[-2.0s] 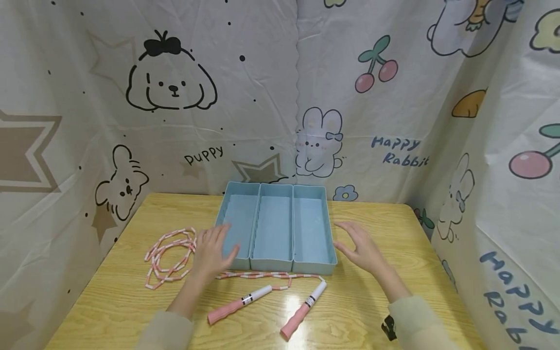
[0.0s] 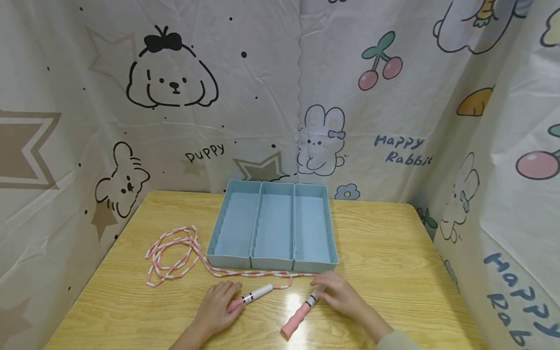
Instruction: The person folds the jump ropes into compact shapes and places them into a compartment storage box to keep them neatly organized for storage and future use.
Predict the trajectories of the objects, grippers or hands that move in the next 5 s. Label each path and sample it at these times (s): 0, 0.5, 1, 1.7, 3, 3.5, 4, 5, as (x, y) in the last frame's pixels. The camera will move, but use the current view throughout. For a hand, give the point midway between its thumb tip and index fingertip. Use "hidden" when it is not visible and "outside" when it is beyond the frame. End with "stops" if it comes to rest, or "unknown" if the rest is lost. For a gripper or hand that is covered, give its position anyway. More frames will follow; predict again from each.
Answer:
pink and white beaded jump rope: (245, 299) (245, 300) (245, 300) (247, 300) (266, 284) (274, 279) (282, 275) (291, 270)
left hand: (243, 292) (243, 297) (244, 300) (244, 300) (262, 284) (271, 279) (279, 276) (290, 275)
right hand: (312, 287) (311, 292) (309, 294) (309, 295) (304, 278) (301, 273) (297, 269) (294, 255)

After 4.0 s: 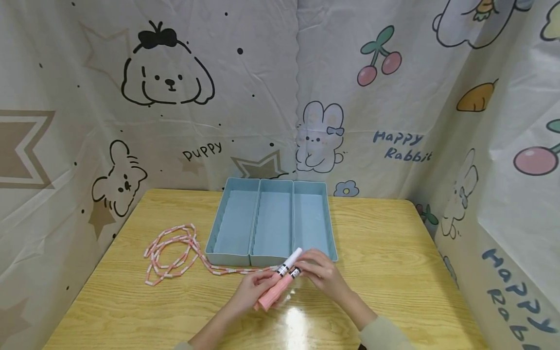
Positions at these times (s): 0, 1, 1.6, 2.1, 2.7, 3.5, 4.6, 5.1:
pink and white beaded jump rope: (281, 273) (290, 269) (293, 264) (293, 262) (291, 260) (290, 253) (280, 236) (271, 232)
left hand: (278, 274) (289, 273) (296, 274) (293, 273) (290, 274) (284, 272) (275, 256) (268, 250)
right hand: (296, 267) (293, 253) (293, 245) (294, 242) (296, 240) (304, 227) (300, 235) (300, 240)

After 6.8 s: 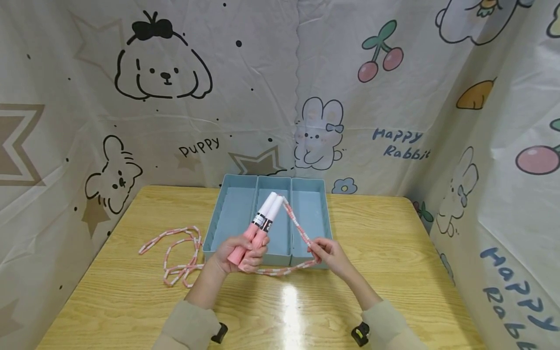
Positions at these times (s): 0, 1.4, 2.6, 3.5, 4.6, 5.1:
pink and white beaded jump rope: (260, 227) (271, 236) (281, 258) (285, 264) stops
left hand: (258, 244) (267, 252) (272, 269) (280, 272) (283, 268) (287, 272)
right hand: (308, 247) (303, 250) (294, 247) (286, 253) (282, 250) (281, 251)

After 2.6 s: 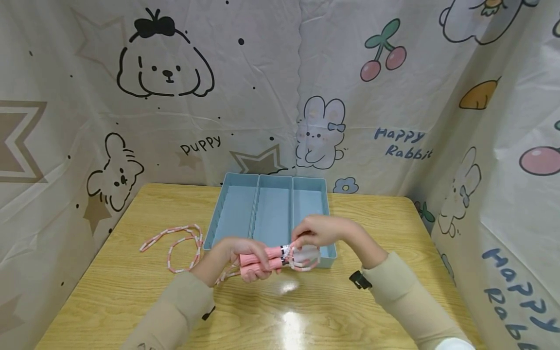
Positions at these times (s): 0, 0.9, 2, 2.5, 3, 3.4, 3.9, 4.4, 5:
pink and white beaded jump rope: (282, 257) (286, 263) (288, 263) (289, 265) (288, 267) (287, 265) (284, 257) (279, 244) (272, 227)
left hand: (273, 268) (281, 271) (284, 267) (288, 271) (287, 273) (284, 272) (278, 265) (274, 253) (268, 237)
right hand: (295, 246) (287, 252) (283, 249) (282, 250) (282, 251) (283, 249) (289, 243) unknown

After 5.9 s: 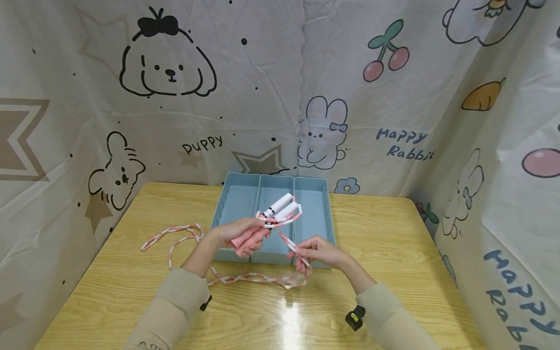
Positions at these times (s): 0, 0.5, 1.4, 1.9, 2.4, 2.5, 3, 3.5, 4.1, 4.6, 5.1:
pink and white beaded jump rope: (268, 220) (265, 216) (264, 219) (269, 235) (272, 250) (273, 251) (280, 257) (284, 261) (284, 260) (282, 255) (274, 227)
left hand: (265, 230) (264, 228) (262, 228) (263, 242) (263, 255) (263, 257) (268, 264) (273, 269) (273, 267) (273, 263) (268, 239)
right hand: (293, 252) (297, 257) (302, 254) (304, 248) (302, 242) (302, 240) (291, 239) (287, 239) (285, 239) (283, 239) (287, 239)

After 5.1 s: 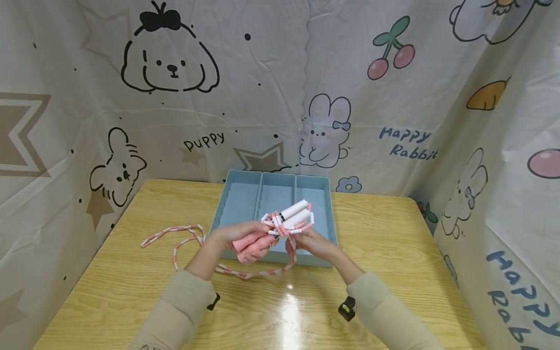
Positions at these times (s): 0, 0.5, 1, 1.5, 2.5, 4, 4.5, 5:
pink and white beaded jump rope: (276, 226) (271, 218) (267, 212) (265, 209) (264, 214) (270, 238) (277, 250) (282, 256)
left hand: (270, 237) (268, 229) (264, 225) (263, 220) (262, 224) (264, 247) (269, 257) (273, 264)
right hand: (289, 238) (288, 244) (287, 244) (292, 241) (298, 242) (301, 235) (296, 234) (291, 236)

